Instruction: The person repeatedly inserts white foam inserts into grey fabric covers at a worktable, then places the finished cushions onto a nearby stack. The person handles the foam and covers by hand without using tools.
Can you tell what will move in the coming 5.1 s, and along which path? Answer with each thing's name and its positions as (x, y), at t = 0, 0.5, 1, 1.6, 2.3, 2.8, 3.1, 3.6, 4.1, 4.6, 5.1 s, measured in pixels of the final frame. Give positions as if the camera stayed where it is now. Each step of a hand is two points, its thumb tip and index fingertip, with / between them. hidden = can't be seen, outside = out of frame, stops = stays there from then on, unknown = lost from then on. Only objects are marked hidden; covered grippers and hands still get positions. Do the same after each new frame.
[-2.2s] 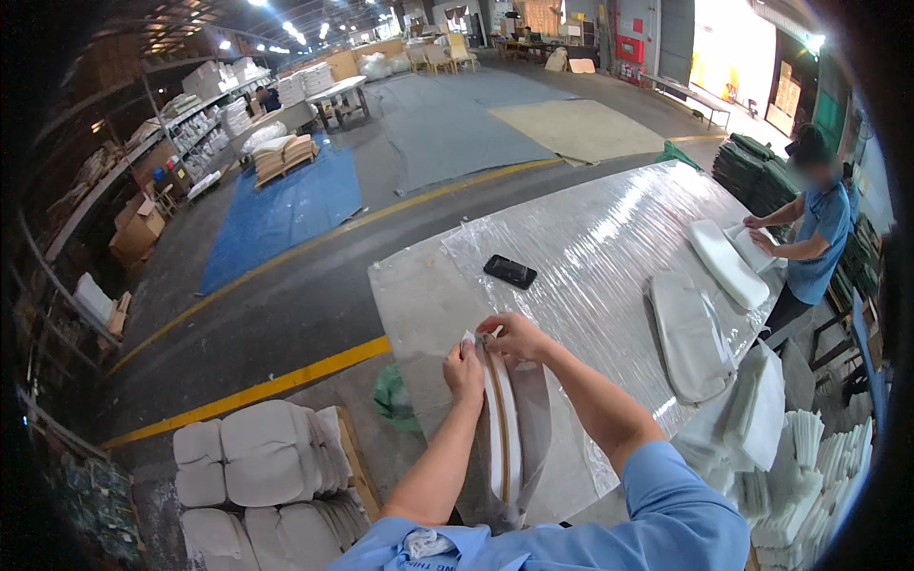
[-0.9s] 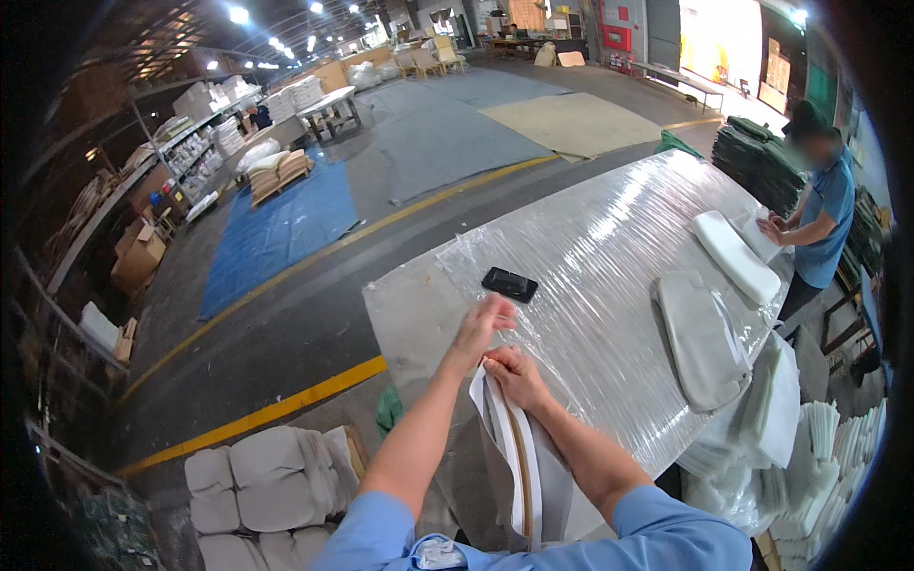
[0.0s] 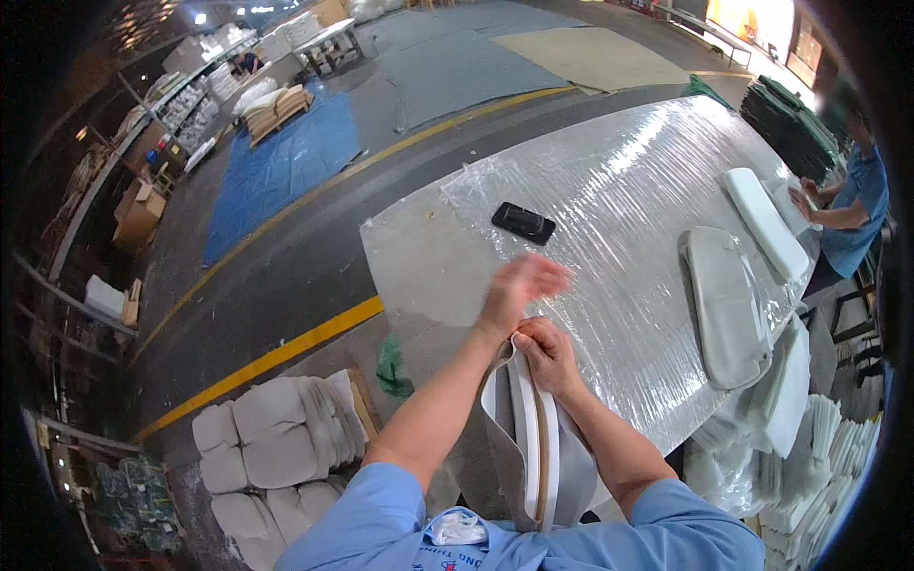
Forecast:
grey covered foam cushion: (537, 435) (523, 429) (514, 448) (517, 436) (561, 433) (569, 428) (572, 442) (564, 437) (581, 434) (578, 463) (579, 466)
left hand: (535, 261)/(560, 279) (481, 301)/(498, 299) (397, 391)/(402, 384) (487, 538)/(456, 489) (576, 355)/(577, 323) (603, 323)/(609, 317) (596, 335)/(597, 330) (583, 338)/(583, 332) (588, 344)/(595, 302) (574, 477)/(577, 392) (577, 487)/(568, 399)
right hand: (516, 339)/(513, 336) (576, 399)/(575, 379) (637, 461)/(610, 454) (634, 269)/(593, 284) (615, 356)/(619, 329) (616, 323)/(609, 331) (597, 351)/(599, 354) (598, 338)/(590, 350) (638, 279)/(604, 289) (693, 314)/(619, 321) (673, 374)/(594, 364)

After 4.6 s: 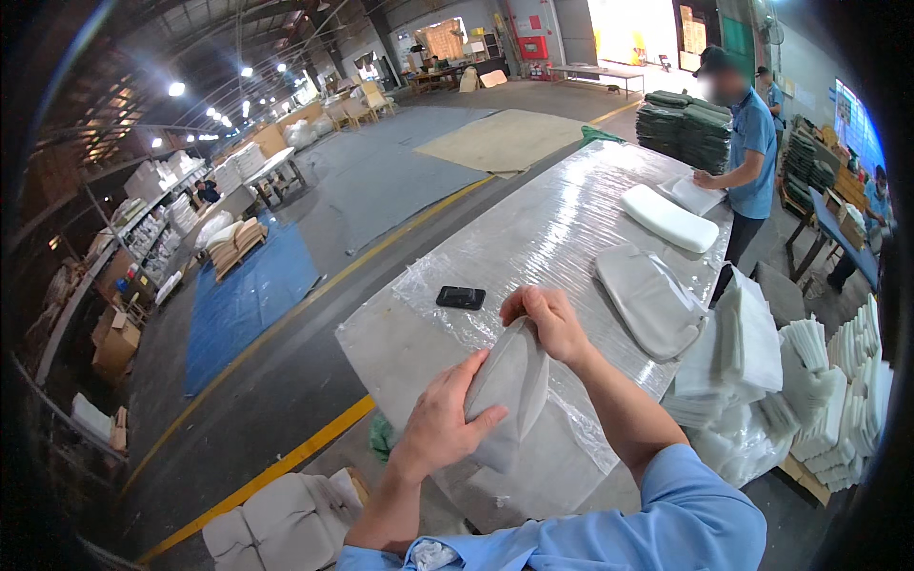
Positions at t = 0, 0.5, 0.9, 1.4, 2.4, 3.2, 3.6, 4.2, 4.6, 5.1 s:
grey covered foam cushion: (507, 400) (508, 401) (487, 419) (456, 467) (450, 486) (487, 458) (526, 433) (548, 438) stops
left hand: (506, 407)/(483, 350) (515, 418)/(483, 359) (484, 453)/(450, 389) (442, 526)/(408, 479) (411, 552)/(361, 531) (428, 525)/(433, 516) (490, 519)/(506, 524) (540, 422)/(520, 395) (514, 344)/(513, 345) (522, 339)/(520, 347)
right hand: (530, 281)/(504, 311) (536, 318)/(499, 342) (517, 352)/(494, 361) (514, 391)/(502, 404) (533, 396)/(522, 417) (523, 353)/(502, 355) (534, 357)/(520, 334) (532, 347)/(524, 340) (531, 352)/(524, 342) (526, 344)/(523, 342)

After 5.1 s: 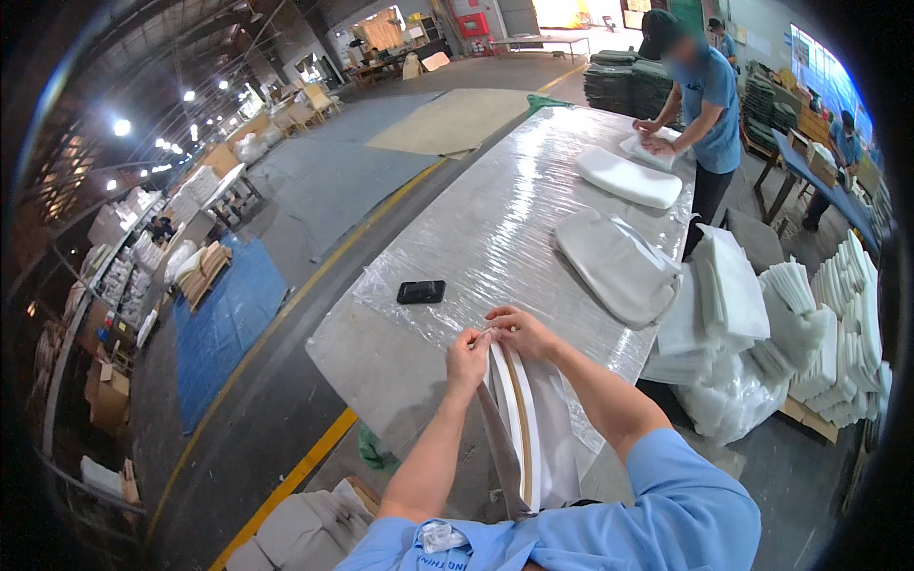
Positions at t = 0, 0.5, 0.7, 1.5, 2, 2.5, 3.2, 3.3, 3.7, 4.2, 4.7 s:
grey covered foam cushion: (523, 425) (517, 431) (522, 437) (537, 430) (501, 461) (526, 489) (528, 481) (527, 486) (526, 483) (514, 487) (513, 484)
left hand: (486, 328)/(486, 336) (500, 302)/(514, 316) (512, 317)/(517, 329) (478, 485)/(489, 485) (396, 483)/(414, 487) (447, 526)/(449, 516) (486, 461)/(477, 466) (484, 459)/(475, 469) (485, 453)/(477, 463) (457, 470)/(451, 481) (442, 505)/(432, 512)
right hand: (491, 333)/(488, 331) (490, 339)/(490, 346) (498, 349)/(501, 356) (594, 341)/(583, 347) (590, 384)/(573, 395) (562, 428)/(571, 424) (547, 411)/(552, 412) (547, 414)/(551, 412) (545, 410)/(550, 410) (546, 409)/(551, 408) (588, 425)/(596, 401)

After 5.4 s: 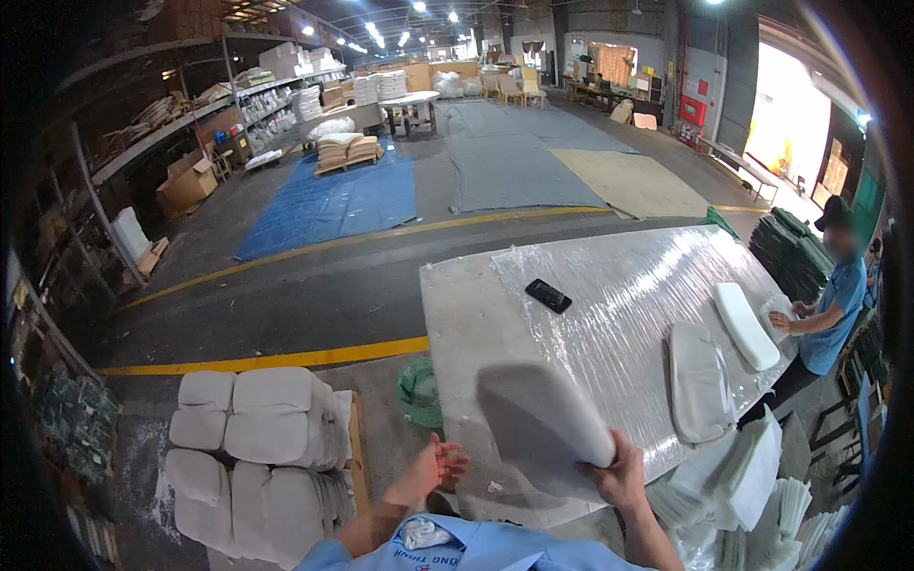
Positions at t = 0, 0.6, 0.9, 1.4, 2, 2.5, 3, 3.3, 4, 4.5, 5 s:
grey covered foam cushion: (546, 428) (493, 498) (514, 490) (507, 498) (498, 511) (502, 534) (490, 502) (487, 497) (472, 491) (510, 468) (531, 460)
left hand: (437, 434)/(463, 447) (492, 467)/(484, 468) (498, 451)/(491, 451) (493, 451)/(483, 450) (450, 506)/(406, 477) (446, 485)/(409, 483) (429, 465)/(422, 481) (408, 462)/(411, 468) (407, 456)/(406, 458) (443, 445)/(431, 438) (466, 446)/(439, 443)
right hand: (580, 469)/(596, 431) (508, 493)/(495, 476) (526, 466)/(535, 458) (523, 451)/(532, 455) (552, 499)/(589, 463) (557, 466)/(583, 466) (585, 437)/(583, 449) (596, 452)/(583, 458) (550, 455)/(563, 445) (585, 457)/(606, 435) (479, 473)/(502, 434)

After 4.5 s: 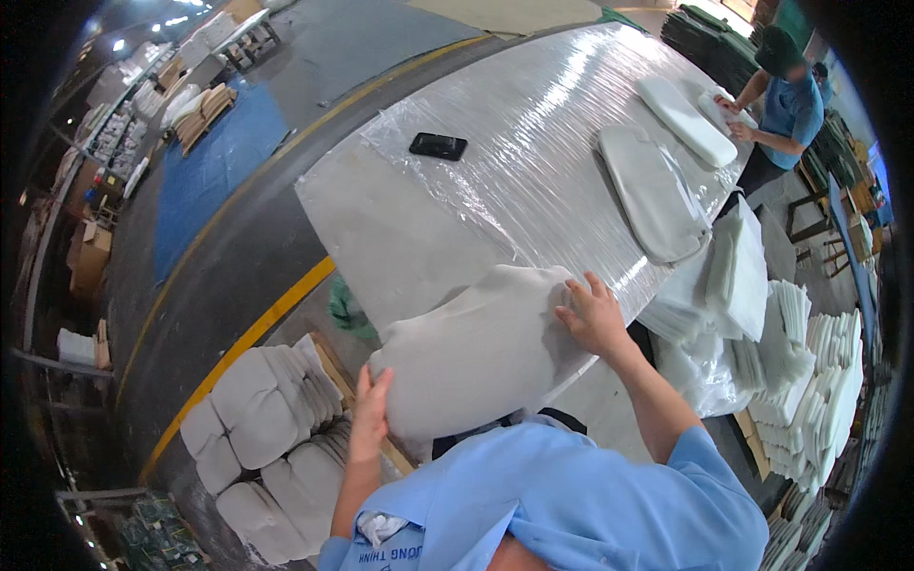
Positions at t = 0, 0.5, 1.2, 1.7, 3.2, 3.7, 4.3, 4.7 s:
grey covered foam cushion: (478, 350) (497, 331) (490, 334) (492, 360) (253, 550) (277, 546) (277, 546) hidden
left hand: (391, 368)/(381, 360) (418, 352)/(394, 358) (409, 344)/(398, 338) (375, 380)/(381, 374) outside outside (277, 553)/(279, 548) (336, 543)/(336, 535)
right hand: (551, 318)/(567, 282) (445, 377)/(449, 323) (573, 274)/(575, 263) (575, 317)/(568, 313) (253, 550)/(253, 544) (353, 508)/(359, 503) (400, 549)/(411, 542) (437, 553)/(448, 542)

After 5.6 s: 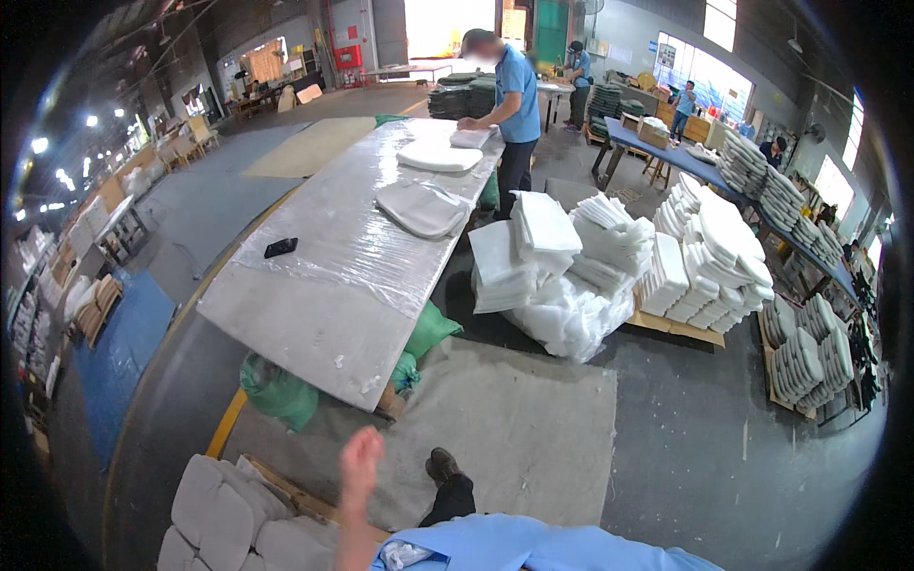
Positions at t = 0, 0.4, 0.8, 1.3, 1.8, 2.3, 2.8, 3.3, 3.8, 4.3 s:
grey fabric cover: (423, 207) (423, 207) (423, 207) (423, 207) (416, 181) (354, 301) (363, 315) (375, 302) (358, 297) (356, 273)
left hand: (375, 440)/(377, 431) (214, 254)/(174, 178) unknown
right hand: (557, 531)/(557, 531) (568, 417)/(569, 420) (521, 415)/(526, 417) (449, 257)/(450, 264) (405, 191)/(407, 189) (378, 320)/(372, 322) (396, 301)/(397, 303) (394, 277)/(391, 264) (363, 260)/(359, 259) (361, 233)/(357, 232)

